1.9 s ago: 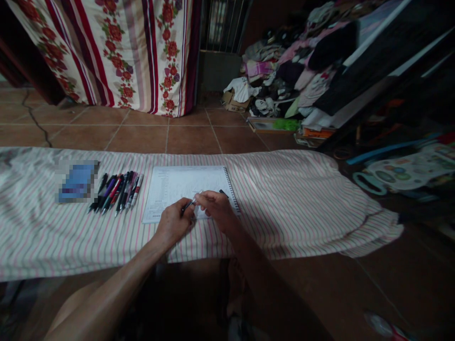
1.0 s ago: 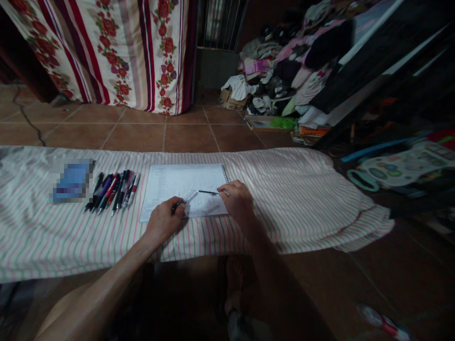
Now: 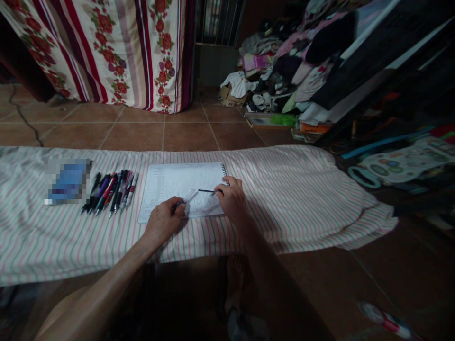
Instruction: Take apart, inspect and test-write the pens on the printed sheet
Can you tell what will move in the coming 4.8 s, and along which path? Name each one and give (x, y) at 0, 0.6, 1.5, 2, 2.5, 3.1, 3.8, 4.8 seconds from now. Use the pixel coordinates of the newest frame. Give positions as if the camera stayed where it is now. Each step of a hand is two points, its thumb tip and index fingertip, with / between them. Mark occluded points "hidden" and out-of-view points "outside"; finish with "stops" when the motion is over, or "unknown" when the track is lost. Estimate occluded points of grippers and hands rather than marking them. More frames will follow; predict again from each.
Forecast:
thin pen ink refill: (211, 191) (211, 191) (214, 188) (216, 186) (219, 185) (209, 194) (200, 192) (228, 177)
left hand: (184, 205)/(186, 207) (184, 205)/(186, 206) (184, 203)/(186, 204) (180, 202)/(182, 202) (178, 204)/(179, 201) (182, 199)/(181, 198) (192, 202)/(192, 203) (196, 203)/(196, 207)
right hand: (218, 191)/(215, 192) (218, 190)/(216, 191) (223, 186)/(219, 188) (225, 185)/(221, 187) (229, 183)/(225, 186) (218, 190)/(215, 194) (212, 189)/(212, 176) (226, 174)/(221, 177)

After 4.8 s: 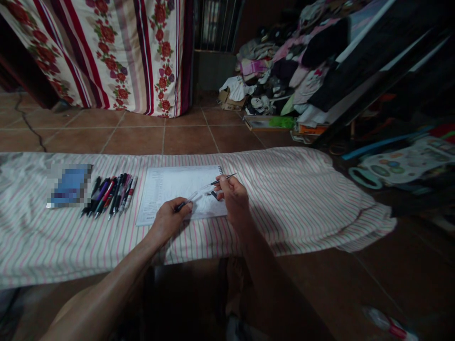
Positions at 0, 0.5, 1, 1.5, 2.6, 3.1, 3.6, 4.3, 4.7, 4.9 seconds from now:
clear pen barrel with black end: (187, 202) (186, 203) (184, 204) (185, 205) (186, 205) (188, 205) (184, 205) (178, 202) stops
thin pen ink refill: (223, 179) (218, 181) (218, 182) (219, 181) (217, 183) (209, 187) (191, 199) (183, 195) stops
right hand: (221, 176)/(217, 180) (216, 179)/(212, 183) (215, 181)/(212, 184) (219, 179)/(214, 182) (214, 182)/(209, 187) (205, 188)/(200, 190) (197, 192)/(191, 189) (219, 187)/(214, 186) (213, 193)/(209, 190) (212, 195)/(208, 191)

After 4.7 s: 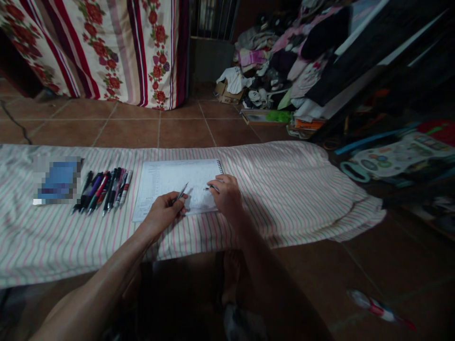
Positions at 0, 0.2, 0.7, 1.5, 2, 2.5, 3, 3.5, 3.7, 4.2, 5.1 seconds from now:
clear pen barrel with black end: (177, 198) (177, 198) (178, 198) (179, 198) (179, 199) (182, 200) (187, 200) stops
thin pen ink refill: (182, 191) (182, 192) (183, 192) (183, 192) (184, 193) (187, 195) (193, 193) stops
black pen grip sleeve: (215, 189) (214, 189) (213, 189) (216, 186) (213, 183) (207, 183) (203, 182) (202, 183) (200, 184) (199, 185) (204, 181)
left hand: (188, 198)/(189, 198) (189, 199)/(188, 199) (189, 199)/(189, 199) (190, 201)/(188, 200) (190, 200)/(189, 200) (193, 202)/(192, 203) (193, 200)/(195, 206) (192, 201)/(195, 206) (191, 201)/(194, 206) (192, 200)/(194, 204) (194, 200)/(194, 202)
right hand: (212, 187)/(208, 184) (210, 189)/(207, 185) (209, 189)/(206, 184) (219, 189)/(217, 183) (214, 184)/(210, 181) (209, 183)/(206, 180) (204, 182)/(204, 178) (202, 183)/(202, 179) (202, 183)/(201, 179) (201, 184)/(200, 180) (204, 180)/(204, 175)

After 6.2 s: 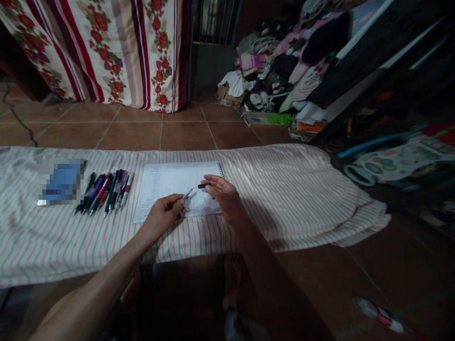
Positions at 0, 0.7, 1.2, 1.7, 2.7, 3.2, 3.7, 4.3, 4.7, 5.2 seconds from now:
black pen grip sleeve: (203, 186) (202, 188) (200, 191) (198, 194) (198, 195) (198, 193) (200, 191) (200, 188) (202, 187) (207, 183)
right hand: (206, 186)/(204, 178) (205, 188)/(202, 178) (203, 191)/(198, 181) (203, 194)/(198, 182) (202, 195)/(197, 184) (201, 194)/(198, 190) (201, 193)/(200, 185) (202, 190)/(202, 184) (203, 189)/(203, 183) (208, 182)/(207, 176)

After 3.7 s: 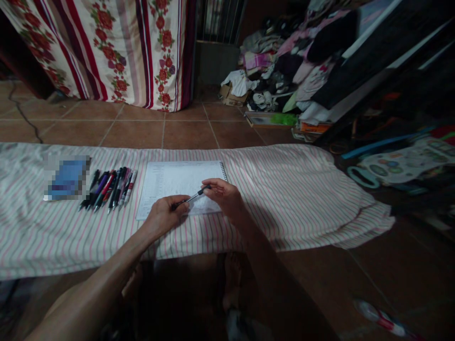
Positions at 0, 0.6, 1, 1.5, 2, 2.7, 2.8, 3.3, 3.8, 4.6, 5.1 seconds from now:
black pen grip sleeve: (203, 189) (203, 187) (205, 185) (210, 181) (212, 183) (207, 188) (207, 188) (206, 189) (206, 189) (196, 195) (197, 195)
right hand: (204, 191)/(203, 184) (204, 188)/(204, 182) (205, 187)/(205, 182) (211, 180)/(210, 174) (212, 183)/(212, 181) (209, 188)/(206, 180) (209, 188)/(206, 180) (209, 190)/(205, 182) (209, 190)/(205, 181) (201, 195)/(200, 185) (199, 194)/(199, 189)

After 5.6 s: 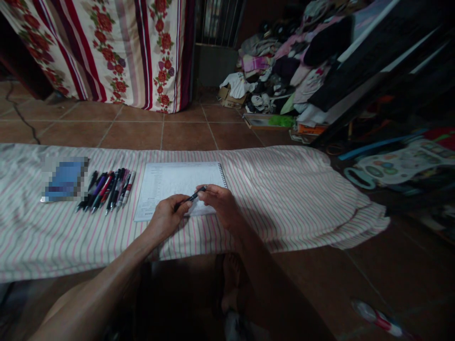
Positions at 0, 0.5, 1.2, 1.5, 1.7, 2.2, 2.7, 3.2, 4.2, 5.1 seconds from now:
clear pen barrel with black end: (186, 201) (186, 200) (185, 199) (186, 197) (185, 200) (177, 195) (176, 194) (177, 195) (178, 202) (181, 204)
black pen grip sleeve: (197, 193) (198, 190) (198, 187) (198, 187) (196, 189) (185, 184) (185, 183) (186, 185) (191, 194) (193, 196)
left hand: (191, 203)/(193, 204) (191, 201)/(192, 207) (193, 199)/(191, 210) (189, 200)/(193, 204) (187, 203)/(191, 202) (183, 194)/(186, 198) (183, 194)/(184, 197) (184, 196)/(185, 200) (182, 205)/(184, 203) (183, 205)/(186, 203)
right hand: (199, 194)/(197, 189) (196, 196)/(195, 191) (195, 190)/(192, 192) (193, 191)/(192, 200) (191, 192)/(190, 202) (208, 186)/(207, 182) (208, 194)/(205, 189) (211, 190)/(206, 187) stops

